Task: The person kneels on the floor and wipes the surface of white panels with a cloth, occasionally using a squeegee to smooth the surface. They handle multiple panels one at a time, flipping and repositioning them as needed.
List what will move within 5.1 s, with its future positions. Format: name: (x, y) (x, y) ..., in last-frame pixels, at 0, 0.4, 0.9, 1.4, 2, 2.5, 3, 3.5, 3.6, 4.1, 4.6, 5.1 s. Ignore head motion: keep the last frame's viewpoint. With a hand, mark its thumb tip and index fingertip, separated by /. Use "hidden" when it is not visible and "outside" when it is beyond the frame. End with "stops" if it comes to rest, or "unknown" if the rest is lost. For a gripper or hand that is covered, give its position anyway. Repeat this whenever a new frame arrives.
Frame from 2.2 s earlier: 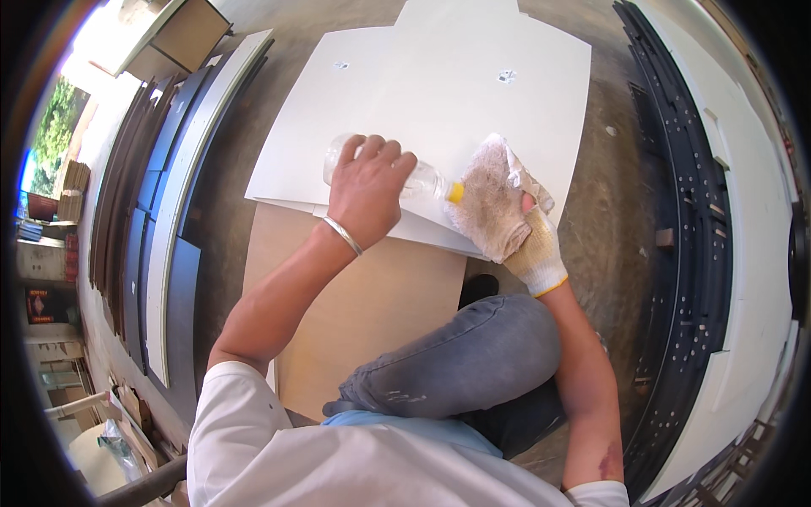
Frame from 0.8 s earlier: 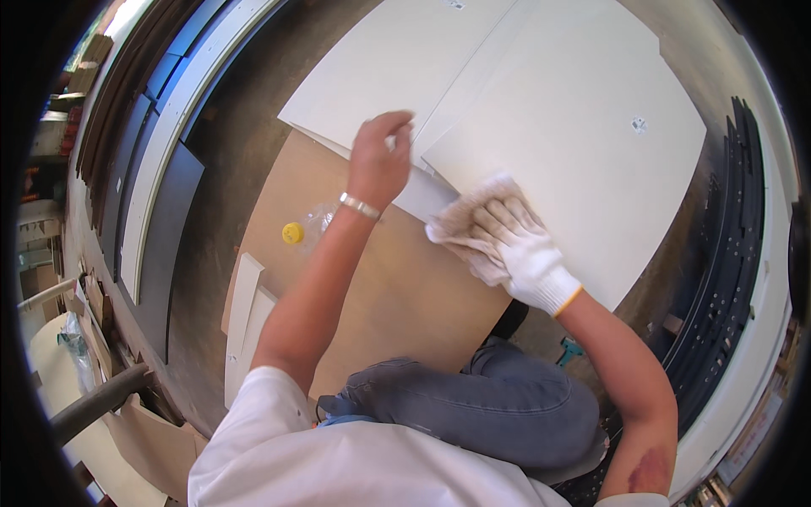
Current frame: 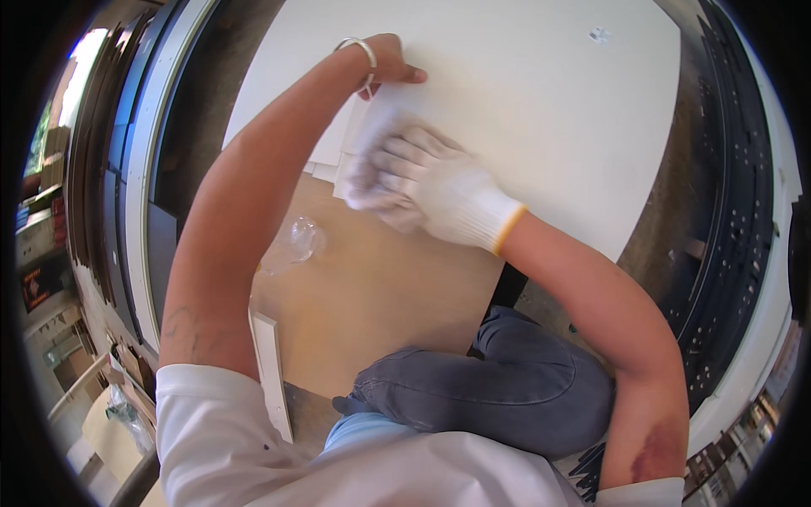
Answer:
stained white cloth: (387, 175) (555, 280) (517, 249) (498, 238) (607, 323) (544, 243) (499, 159) (394, 126) (365, 178) (378, 115) (364, 159) (430, 51)
large white panel with two round holes: (526, 89) (522, 104) (510, 105) (509, 102) (506, 104) (523, 87) (530, 64) (530, 68) (531, 70) (538, 84) stops
left hand: (428, 76)/(387, 74) (416, 79)/(383, 76) (403, 67)/(370, 64) (397, 65)/(365, 63) (397, 64)/(364, 61) (411, 71)/(376, 69) (394, 90)/(372, 97) (425, 188)/(414, 193) (445, 191)/(439, 199) (449, 194)/(450, 189) (445, 207)/(443, 192) (442, 185)/(448, 190)
right hand: (424, 206)/(398, 171) (566, 308)/(557, 280) (526, 277)/(515, 249) (501, 263)/(492, 225) (618, 330)/(621, 310) (557, 279)/(543, 249) (516, 189)/(499, 157) (425, 157)/(411, 137) (402, 168)/(378, 153) (390, 157)/(358, 133) (391, 175)/(374, 144) (437, 74)/(427, 60)

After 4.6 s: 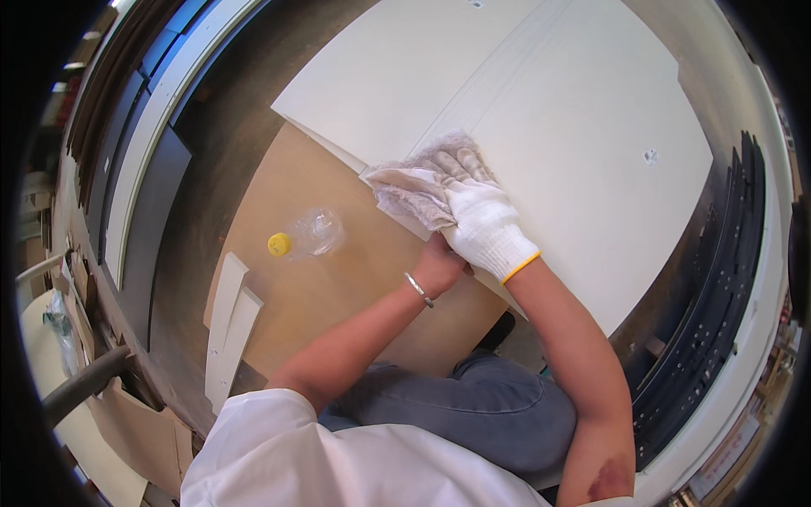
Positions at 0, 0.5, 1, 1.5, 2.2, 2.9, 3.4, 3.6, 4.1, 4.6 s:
stained white cloth: (424, 185) (516, 113) (500, 120) (570, 147) (493, 194) (473, 243) (533, 105) (478, 235) (588, 256) (614, 340)
large white panel with two round holes: (579, 167) (581, 173) (579, 169) (576, 208) (594, 209) (600, 193) (595, 196) (595, 197) (597, 201) (595, 207)
left hand: (468, 252)/(468, 237) (478, 234)/(478, 240) (480, 234)/(475, 239) (465, 295)/(465, 296) (449, 325)/(451, 318) (470, 299)/(463, 284) (460, 290)/(454, 282) (455, 287)/(457, 274) (467, 256)/(464, 257) (478, 257)/(479, 254)
right hand: (445, 211)/(438, 175) (514, 136)/(508, 117) (493, 148)/(485, 130) (568, 184)/(569, 169) (507, 214)/(495, 183) (490, 260)/(476, 231) (533, 127)/(531, 109) (486, 260)/(474, 226) (582, 269)/(593, 247) (617, 366)/(628, 361)

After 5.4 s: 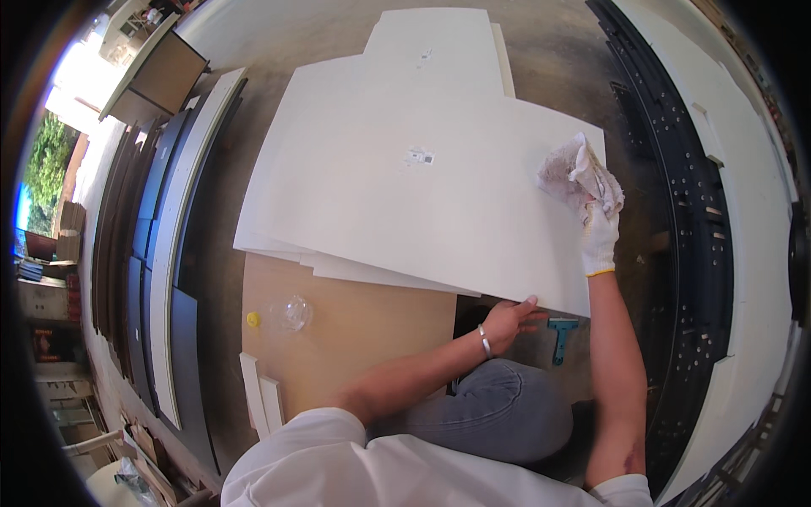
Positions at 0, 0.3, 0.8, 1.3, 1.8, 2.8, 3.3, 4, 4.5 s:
stained white cloth: (579, 177) (522, 276) (393, 279) (562, 305) (392, 275) (379, 277) (291, 262) (590, 308) (545, 298)
large white panel with two round holes: (424, 190) (424, 189) (430, 187) (435, 192) (421, 194) (436, 193) (442, 193) (426, 200) (418, 195)
left hand: (532, 296)/(540, 302) (461, 293)/(469, 295) (263, 209)/(259, 217) (254, 207)/(253, 216) (249, 206)/(249, 213) (278, 205)/(279, 218) (283, 203)/(279, 219) (285, 243)/(282, 236) (413, 353)/(416, 349)
right hand: (591, 199)/(595, 188) (542, 293)/(540, 269) (405, 305)/(392, 279) (563, 326)/(562, 303) (403, 300)/(394, 274) (402, 291)/(383, 274) (312, 269)/(295, 260) (589, 325)/(588, 300) (553, 315)/(549, 295)

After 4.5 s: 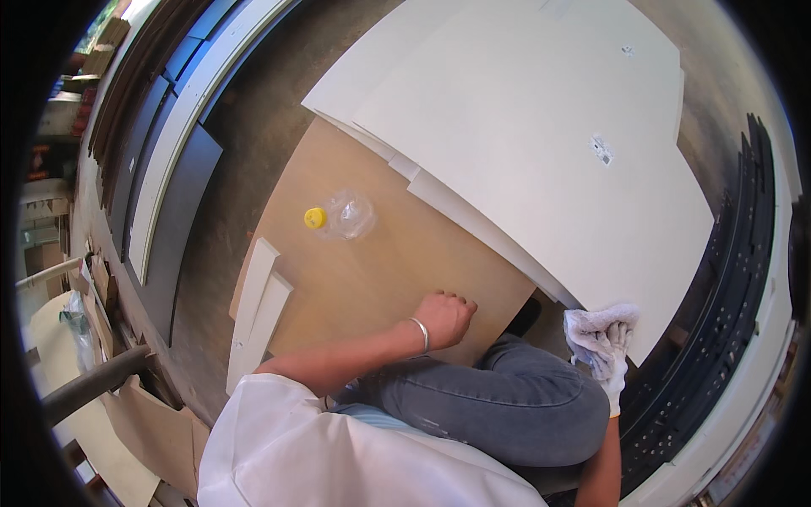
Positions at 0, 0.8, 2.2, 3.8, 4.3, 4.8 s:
stained white cloth: (597, 332) (626, 404) (622, 398) (641, 158) (644, 158) (598, 165)
large white panel with two round holes: (558, 171) (579, 202) stops
left hand: (461, 318)/(463, 313) (539, 308)/(555, 312) (507, 218)/(553, 202) (510, 287)/(531, 262) stops
right hand: (596, 351)/(601, 332) (637, 420)/(637, 405) (618, 419)/(632, 398) (645, 174)/(653, 163) (640, 169)/(652, 164) (605, 188)/(606, 171)

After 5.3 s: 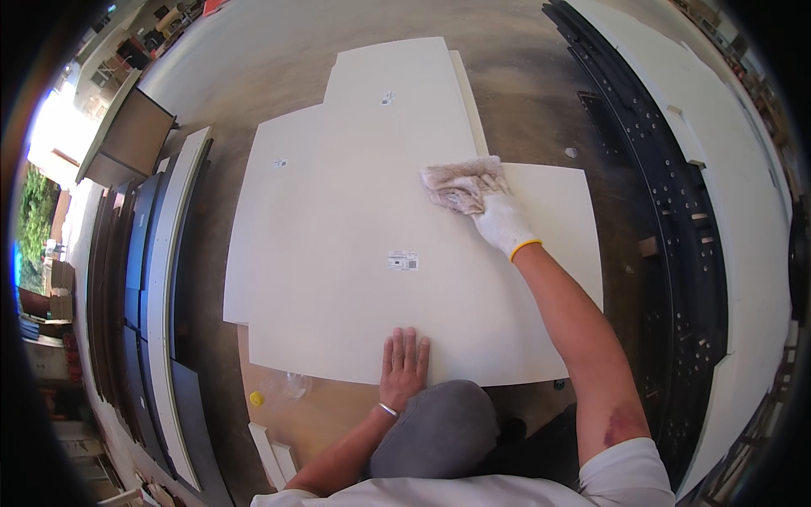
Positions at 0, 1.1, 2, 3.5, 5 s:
stained white cloth: (461, 184) (567, 186) (559, 189) (587, 252) (548, 201)
left hand: (424, 364)/(423, 337) (427, 364)/(429, 338) (432, 360)/(421, 333) (399, 347)/(401, 320) (412, 368)/(407, 338)
right hand: (480, 189)/(488, 177) (560, 206)/(571, 186) (549, 211)/(550, 197) (573, 286)/(579, 272) (551, 214)/(561, 201)

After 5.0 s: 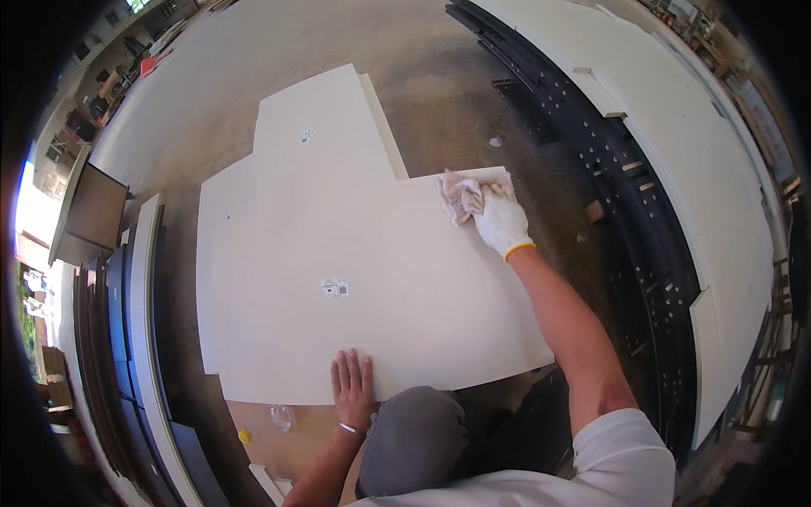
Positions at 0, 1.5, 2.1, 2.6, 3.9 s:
stained white cloth: (471, 195) (649, 263) (625, 275) (605, 285) (549, 286)
large white panel with two round holes: (367, 289) (367, 289) (329, 237) (359, 159) (331, 244)
left hand: (378, 383)/(365, 355) (362, 373)/(365, 342) (224, 250)/(213, 209) (310, 48)/(298, 41) (354, 318)/(346, 283)
right hand: (476, 207)/(485, 192) (662, 278)/(648, 255) (643, 279)/(630, 262) (626, 289)/(619, 272) (572, 276)/(557, 260)

